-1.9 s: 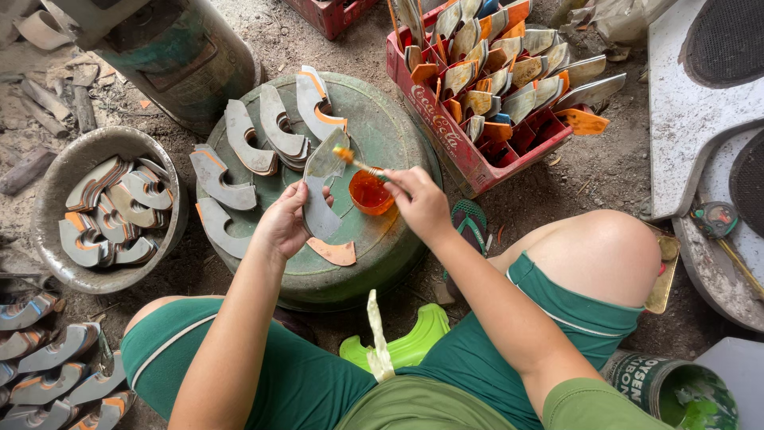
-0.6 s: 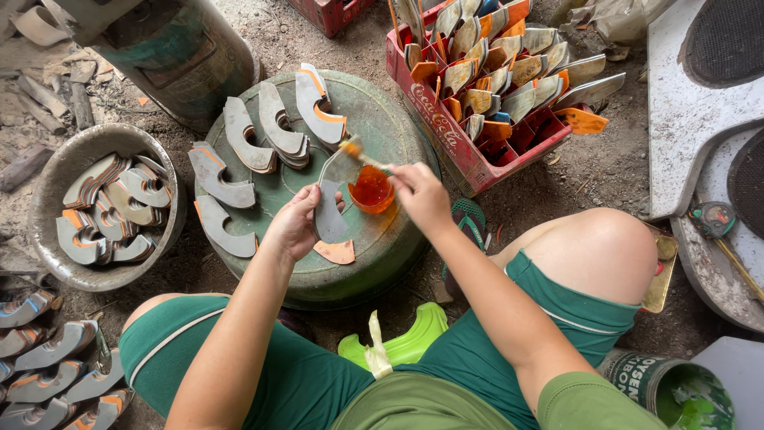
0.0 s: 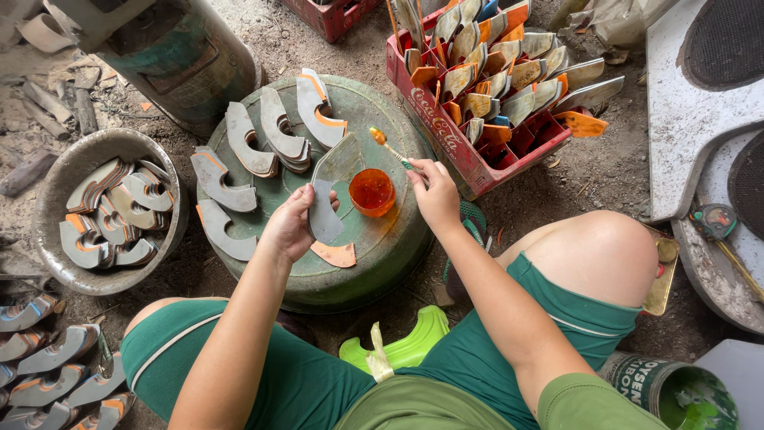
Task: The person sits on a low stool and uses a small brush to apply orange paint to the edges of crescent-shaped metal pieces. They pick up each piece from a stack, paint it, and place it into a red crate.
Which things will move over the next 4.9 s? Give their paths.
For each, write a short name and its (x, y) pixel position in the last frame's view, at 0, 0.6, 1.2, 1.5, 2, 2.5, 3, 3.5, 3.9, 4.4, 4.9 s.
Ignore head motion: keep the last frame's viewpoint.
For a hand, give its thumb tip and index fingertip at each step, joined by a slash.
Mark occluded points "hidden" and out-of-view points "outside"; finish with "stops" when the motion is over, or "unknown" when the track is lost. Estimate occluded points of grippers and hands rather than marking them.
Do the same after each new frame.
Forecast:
green and white toothbrush: (400, 158) (371, 181) (358, 192) (362, 182) (364, 186) (370, 155) (382, 130) (369, 123) (353, 150) (392, 187) (400, 192)
grey crescent-shaped pieces: (326, 185) (323, 174) (331, 179) (333, 188) (330, 179) (346, 171) (346, 153) (378, 177) (379, 200) (303, 177) (316, 181)
left hand: (308, 186)/(319, 186) (320, 204)/(301, 173) (320, 209)/(306, 170) (312, 209)/(305, 162) (319, 213)/(301, 167) (357, 206)/(295, 158) (368, 201)/(303, 150) (344, 204)/(345, 157) (350, 213)/(353, 173) (306, 208)/(274, 189) (329, 212)/(292, 200)
right hand: (409, 171)/(411, 159) (388, 191)/(386, 183) (381, 199)/(376, 190) (383, 193)/(379, 184) (382, 197)/(380, 187) (358, 187)/(362, 189) (357, 165)/(362, 164) (380, 168)/(379, 162) (371, 188)/(370, 183) (404, 190)/(404, 182) (415, 199)/(414, 197)

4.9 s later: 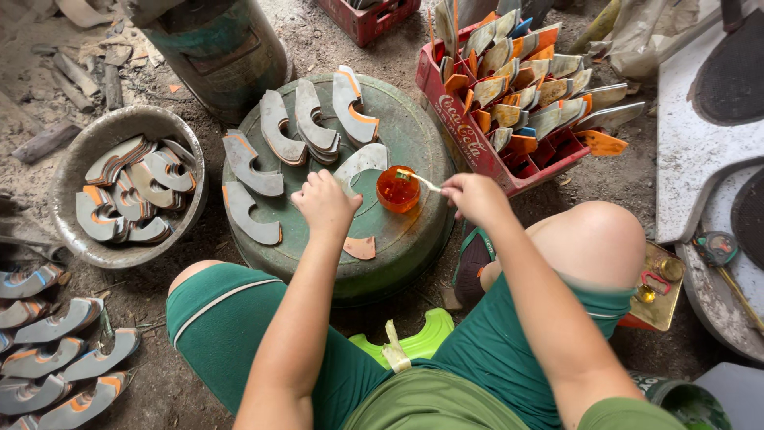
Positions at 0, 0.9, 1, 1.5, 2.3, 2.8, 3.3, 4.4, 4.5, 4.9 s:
green and white toothbrush: (431, 185) (395, 179) (373, 187) (396, 181) (416, 183) (423, 175) (426, 192) (395, 186) (412, 181) (414, 183)
grey crescent-shaped pieces: (352, 166) (355, 166) (357, 164) (354, 163) (364, 157) stops
left hand: (360, 198)/(327, 182) (361, 198)/(332, 180) (362, 198)/(332, 179) (362, 195)/(331, 176) (368, 192)/(339, 175) (368, 195)/(337, 179) (363, 200)/(334, 183) (372, 194)/(343, 175) stops
right hand: (446, 193)/(444, 192) (403, 192)/(404, 188) (390, 201)/(392, 197) (401, 195)/(403, 190) (424, 186)/(425, 186) (440, 197)/(436, 190) (438, 201)/(439, 199) (410, 201)/(413, 195) (418, 198)/(420, 192) (426, 200)/(430, 193)

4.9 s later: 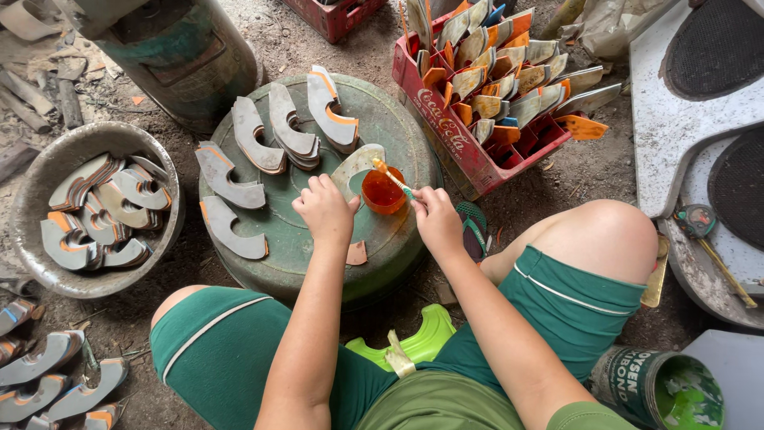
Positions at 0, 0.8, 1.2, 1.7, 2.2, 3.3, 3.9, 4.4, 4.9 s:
green and white toothbrush: (401, 185) (372, 195) (372, 189) (412, 172) (412, 178) (407, 167) (447, 108) (413, 115) (390, 142)
grey crescent-shaped pieces: (350, 165) (360, 165) (362, 163) (357, 159) (350, 158) (358, 167) (384, 181) (384, 184) (389, 199)
left hand: (359, 200)/(328, 186) (361, 202)/(332, 185) (362, 201)/(332, 182) (362, 198)/(329, 176) (358, 195)/(324, 175) (364, 201)/(334, 184) (390, 195)/(384, 197) (390, 201)/(376, 201) (375, 199)/(384, 217)
right hand: (415, 202)/(417, 194) (388, 209)/(390, 204) (389, 201)/(390, 197) (425, 190)/(428, 182) (426, 192)/(428, 183) (421, 182)/(420, 178) (427, 148)/(430, 140) (405, 155)/(407, 148) (404, 163)/(401, 144)

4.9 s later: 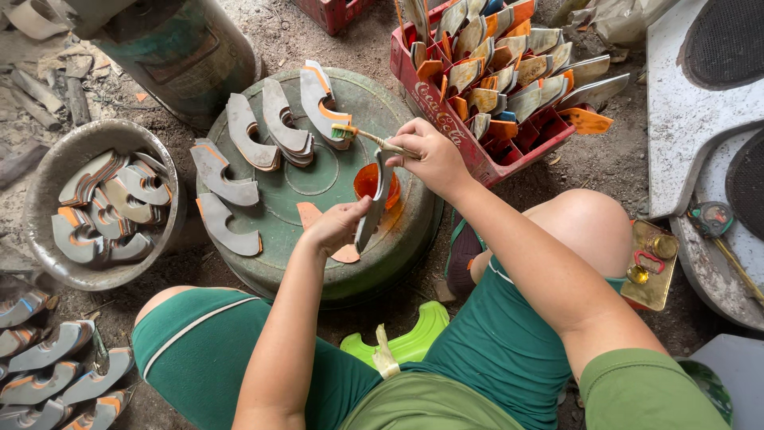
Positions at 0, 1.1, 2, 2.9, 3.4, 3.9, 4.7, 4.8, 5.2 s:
green and white toothbrush: (376, 141) (409, 132) (420, 132) (389, 185) (407, 190) (387, 190) (385, 194) (394, 176) (401, 166)
grey crescent-shaped pieces: (378, 198) (381, 185) (393, 158) (339, 166) (343, 166) (355, 166) (359, 171) (364, 180) (373, 183)
left hand: (365, 198)/(377, 216) (365, 187)/(379, 206) (378, 190)/(375, 165) (340, 208)/(326, 184) (342, 209)/(330, 183) (345, 213)/(339, 186) (337, 216)/(340, 186) (339, 219)/(345, 191) (341, 223)/(350, 197)
right hand: (391, 162)/(387, 143) (384, 167)/(391, 164) (385, 156)/(397, 166) (404, 183)/(403, 182) (428, 193)/(427, 197) (406, 201)/(408, 195) (405, 198)/(404, 193) (413, 186)/(414, 181) (416, 179)/(419, 171)

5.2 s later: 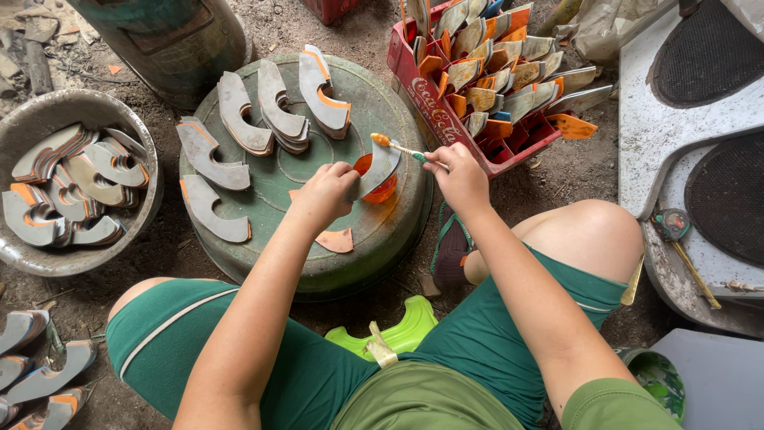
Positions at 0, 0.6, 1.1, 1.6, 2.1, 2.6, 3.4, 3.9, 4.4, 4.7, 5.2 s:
green and white toothbrush: (412, 153) (411, 171) (415, 158) (416, 149) (412, 155) (407, 162) (385, 181) (381, 187) stops
grey crescent-shaped pieces: (380, 168) (364, 164) (362, 157) (377, 165) (379, 165) (373, 163) (334, 158) (396, 144) (551, 149) (549, 146) (557, 131)
left hand: (344, 206)/(355, 180) (340, 203)/(347, 174) (338, 197)/(343, 166) (341, 202)/(355, 175) (342, 203)/(358, 173) (338, 203)/(351, 173) (335, 165)/(330, 154) (383, 153)/(387, 148) (550, 147)/(543, 156) (549, 139)/(539, 151) (545, 126)/(530, 142)
right hand: (423, 168)/(426, 160) (430, 179)/(429, 172) (429, 173)/(431, 165) (428, 164)/(430, 158) (433, 166)/(429, 159) (426, 172)/(426, 166) (388, 173)/(395, 168) (520, 98)/(528, 99) (591, 118)/(592, 113) (578, 131)/(581, 131) (555, 136)/(560, 136)

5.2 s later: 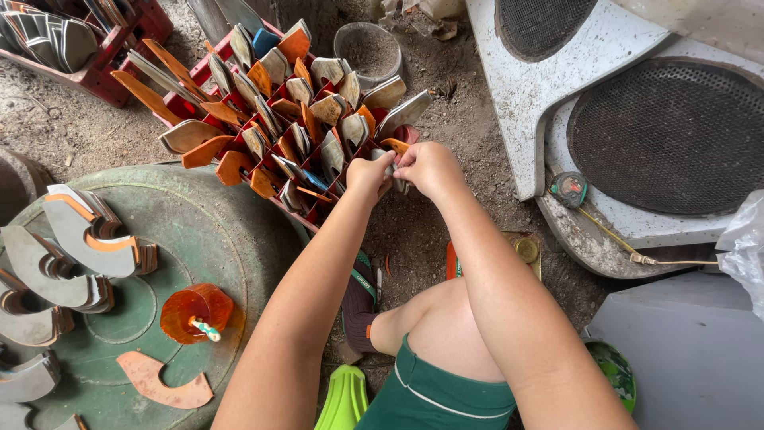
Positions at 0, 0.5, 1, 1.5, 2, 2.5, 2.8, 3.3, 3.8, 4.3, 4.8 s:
green and white toothbrush: (204, 327) (204, 327) (204, 327) (204, 327) (204, 327) (204, 327) (204, 327) (204, 327) (275, 279) (260, 291) (249, 313)
grey crescent-shaped pieces: (393, 171) (392, 164) (387, 161) (389, 161) (399, 163) (398, 163) (423, 237) stops
orange crescent-shaped piece: (156, 389) (156, 389) (156, 389) (156, 389) (156, 389) (156, 389) (156, 389) (156, 389) (227, 312) (132, 321) (141, 314)
left hand: (392, 153)/(385, 175) (392, 139)/(381, 169) (387, 169)/(375, 161) (390, 178)/(380, 151) (403, 183)/(397, 148) (408, 179)/(401, 141) (316, 160)/(305, 128) (135, 284)/(124, 275) (255, 317)/(218, 324) (152, 341)/(131, 311) (161, 336)/(149, 312)
right hand: (394, 176)/(402, 172) (400, 163)/(407, 159) (402, 162)/(406, 158) (404, 160)/(413, 153) (403, 156)/(413, 158) (408, 134)/(418, 142) (404, 121)/(413, 128) (272, 267)/(285, 256) (287, 282)/(297, 271) (285, 298)/(301, 296) (271, 325)/(277, 316)

